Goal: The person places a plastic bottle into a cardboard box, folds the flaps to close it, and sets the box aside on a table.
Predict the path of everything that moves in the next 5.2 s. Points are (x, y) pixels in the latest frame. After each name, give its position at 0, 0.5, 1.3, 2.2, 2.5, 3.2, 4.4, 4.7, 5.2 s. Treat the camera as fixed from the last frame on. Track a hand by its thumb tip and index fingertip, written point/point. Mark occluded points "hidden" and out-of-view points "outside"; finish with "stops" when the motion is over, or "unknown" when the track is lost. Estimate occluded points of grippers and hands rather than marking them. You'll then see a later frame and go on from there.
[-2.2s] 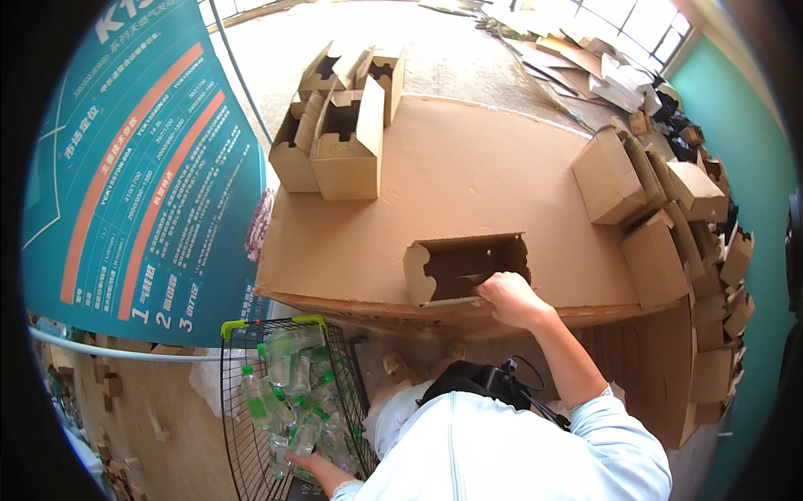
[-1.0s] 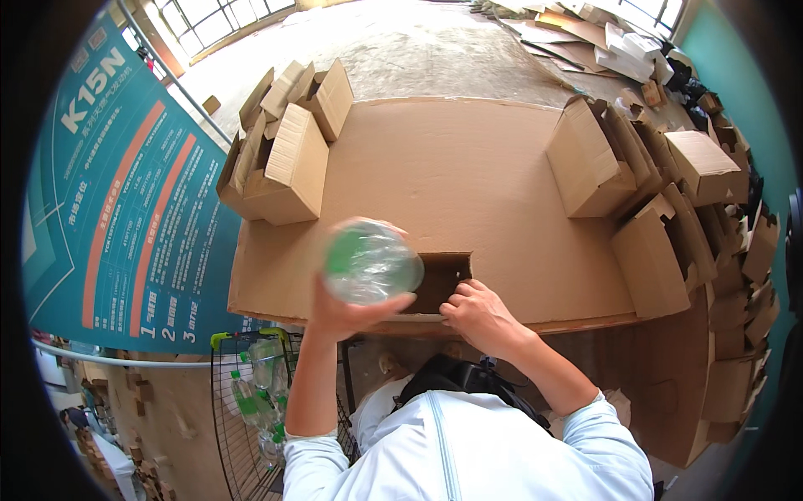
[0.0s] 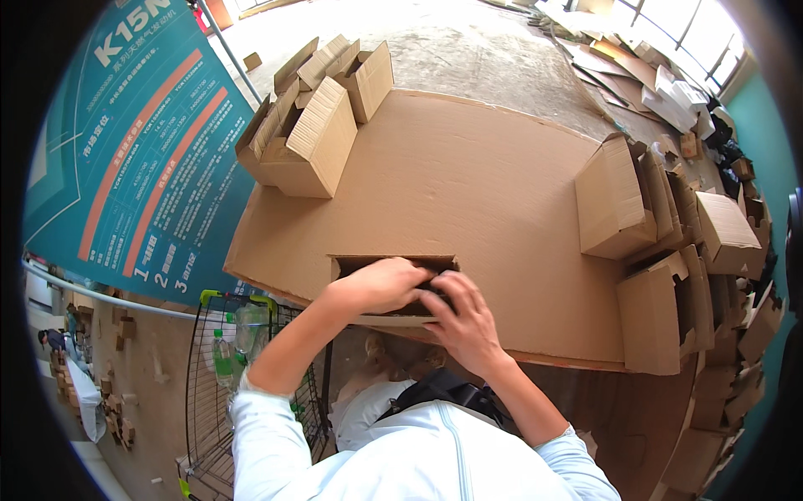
small cardboard box: (391, 291) (381, 289) (328, 265) (249, 212) (253, 213) (240, 215) stops
brown cardboard box: (612, 198) (612, 198) (612, 198) (612, 198) (612, 198) (600, 191) (361, 314) (363, 308) (364, 291)
clear bottle with green cap: hidden hidden hidden hidden hidden hidden (269, 328) (267, 330) (229, 360)
left hand: (417, 294)/(421, 283) (357, 306)/(330, 255) (328, 308)/(330, 262) (251, 241)/(226, 213) (245, 239)/(225, 215) (239, 337)/(233, 332) (284, 350)/(263, 349) (288, 347)/(273, 348) (240, 387)/(239, 370)
right hand: (431, 324)/(429, 298) (450, 307)/(474, 265) (399, 282)/(372, 243) (439, 290)/(440, 267) (589, 285)/(602, 265) (593, 208)/(599, 208) (418, 361)/(422, 338) (417, 354)/(420, 332) (404, 337)/(411, 311)

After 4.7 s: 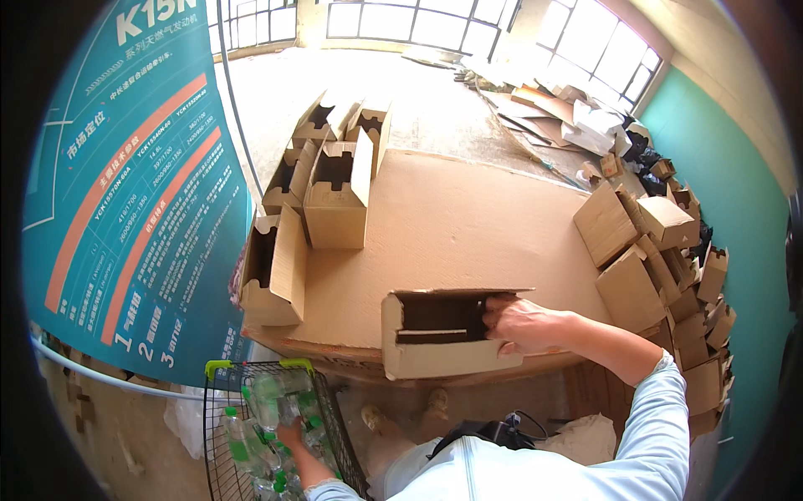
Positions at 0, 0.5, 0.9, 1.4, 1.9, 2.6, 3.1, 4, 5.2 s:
brown cardboard box: (452, 333) (450, 318) (453, 313) (462, 307) (458, 305) (460, 309) (452, 303) (456, 302) (461, 302)
clear bottle with green cap: (269, 403) (255, 438) (356, 342) (456, 300) (432, 318) (444, 315) (437, 310) stops
clear bottle with green cap: hidden hidden hidden hidden hidden hidden hidden (270, 396) (440, 327)
left hand: (299, 417)/(279, 422) (282, 466)/(267, 449) (425, 351)/(359, 280) (432, 320)/(429, 285) (411, 343)/(405, 307) (438, 313)/(428, 294) (226, 408)/(228, 407) (271, 377)/(268, 396) (431, 351)/(431, 316)
right hand: (506, 356)/(502, 339) (490, 348)/(486, 327) (494, 342)/(488, 325) (506, 341)/(505, 322) (511, 336)/(516, 323) (514, 337)/(516, 332) (523, 324)/(520, 315) (513, 337)/(512, 332) (500, 340)/(500, 339)

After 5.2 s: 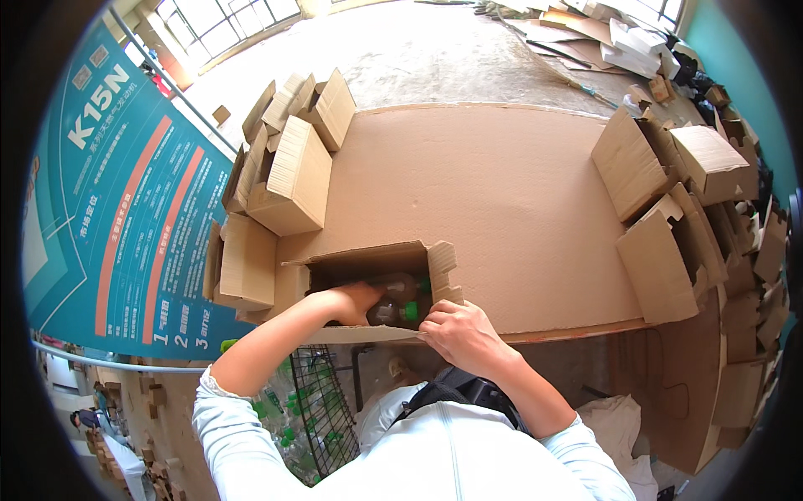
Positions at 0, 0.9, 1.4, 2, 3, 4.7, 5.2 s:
brown cardboard box: (373, 293) (356, 291) (360, 296) (367, 284) (367, 121) (358, 113) (358, 113)
brown cardboard box: (632, 164) (632, 164) (632, 164) (632, 164) (632, 164) (538, 245) (387, 276)
clear bottle with green cap: (386, 309) (361, 319) hidden hidden hidden hidden hidden
left hand: (369, 336)/(381, 296) (313, 340)/(305, 327) (330, 305)/(300, 251) (348, 336)/(341, 271) (384, 149)/(353, 126) (293, 339)/(288, 328) (338, 428)/(324, 423)
right hand: (424, 337)/(428, 334) (424, 347)/(423, 300) (413, 285)/(404, 240) (436, 311)/(404, 263) (462, 276)/(463, 246) (533, 292)/(538, 286) (378, 326)/(384, 322)

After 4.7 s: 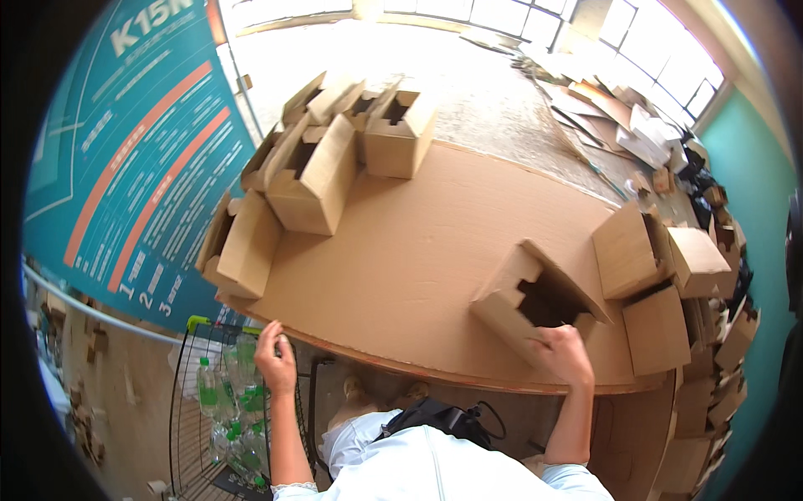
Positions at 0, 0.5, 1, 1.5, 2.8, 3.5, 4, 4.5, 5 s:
brown cardboard box: (537, 304) (391, 300) (398, 300) (398, 297) (396, 319) (414, 304) (415, 309) (413, 309) (404, 304)
clear bottle with green cap: hidden hidden (256, 448) (213, 430) (409, 317) (409, 309) stops
clear bottle with green cap: hidden hidden hidden hidden hidden hidden (259, 358) (257, 365) (198, 403)
left hand: (279, 336)/(277, 323) (284, 432)/(270, 423) (287, 460)/(280, 445) (180, 421)/(185, 418) (385, 324)/(390, 313) (215, 344)/(217, 340) (274, 370)/(255, 364) (270, 371)/(254, 374) (185, 390)/(192, 381)
right hand: (529, 344)/(534, 340) (387, 347)/(392, 344) (403, 353)/(408, 334) (439, 357)/(437, 343) (431, 377)/(435, 374) (444, 355)/(453, 351) (445, 361)/(458, 353) (437, 360)/(456, 349) (427, 355)/(442, 347)

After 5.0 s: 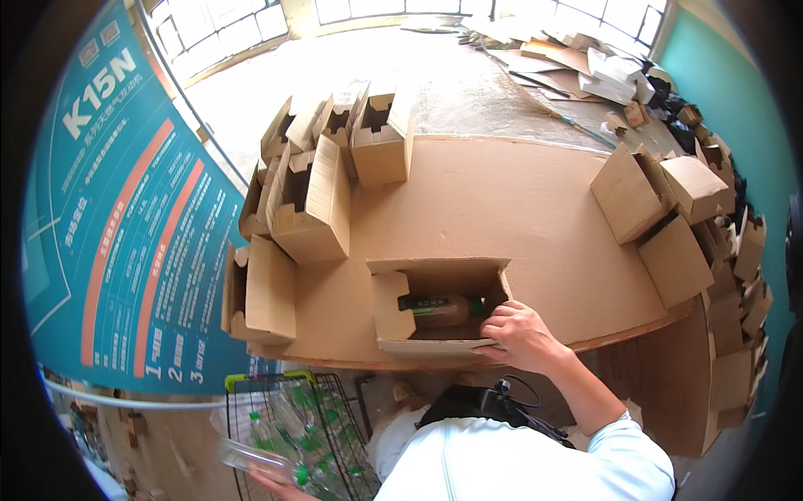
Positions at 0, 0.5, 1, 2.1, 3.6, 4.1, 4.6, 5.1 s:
brown cardboard box: (439, 307) (463, 316) (458, 309) (441, 311) (386, 216) (370, 202) (373, 191) (380, 202)
clear bottle with green cap: (260, 462) (435, 260) (459, 314) (430, 304) hidden hidden hidden hidden
left hand: (245, 454)/(247, 442) (475, 298)/(448, 241) (439, 345)/(448, 325) (396, 316)/(376, 261) (419, 255)/(380, 231) (410, 240)/(368, 221) (401, 230)/(359, 210) (387, 232)/(350, 208)
right hand: (478, 349)/(489, 337) (501, 339)/(507, 335) (496, 347)/(503, 343) (492, 310)/(511, 257) (417, 184)/(410, 156) (388, 198)/(402, 199) (422, 279)/(417, 288) (619, 241)/(632, 227)

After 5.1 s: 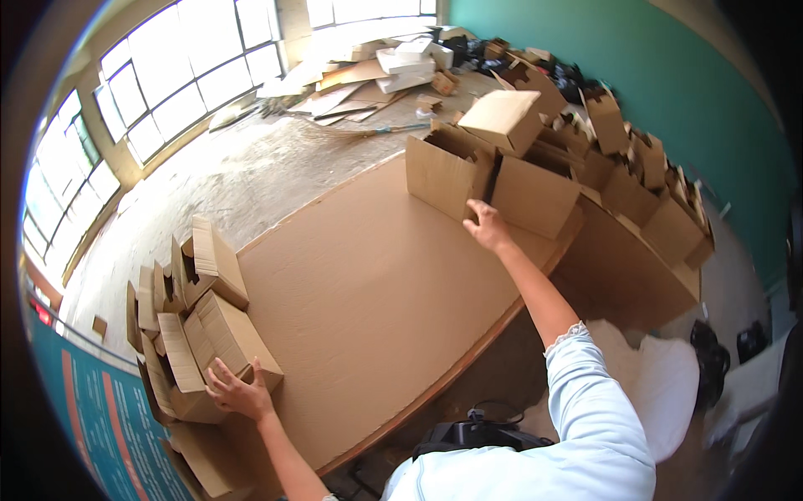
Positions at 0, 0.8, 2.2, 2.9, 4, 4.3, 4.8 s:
brown cardboard box: (449, 173) (377, 250) (340, 394) (333, 408) (324, 411) stops
clear bottle with green cap: hidden hidden outside outside (354, 385) (338, 408) (338, 408)
left hand: (255, 360)/(216, 360) (286, 414)/(256, 402) outside outside (348, 398)/(348, 392) outside/(246, 495) outside
right hand: (462, 223)/(469, 200) (400, 262)/(404, 259) (414, 389)/(417, 385) (399, 408)/(393, 400) (399, 406)/(391, 407) (395, 398)/(390, 395) (402, 396)/(399, 390)

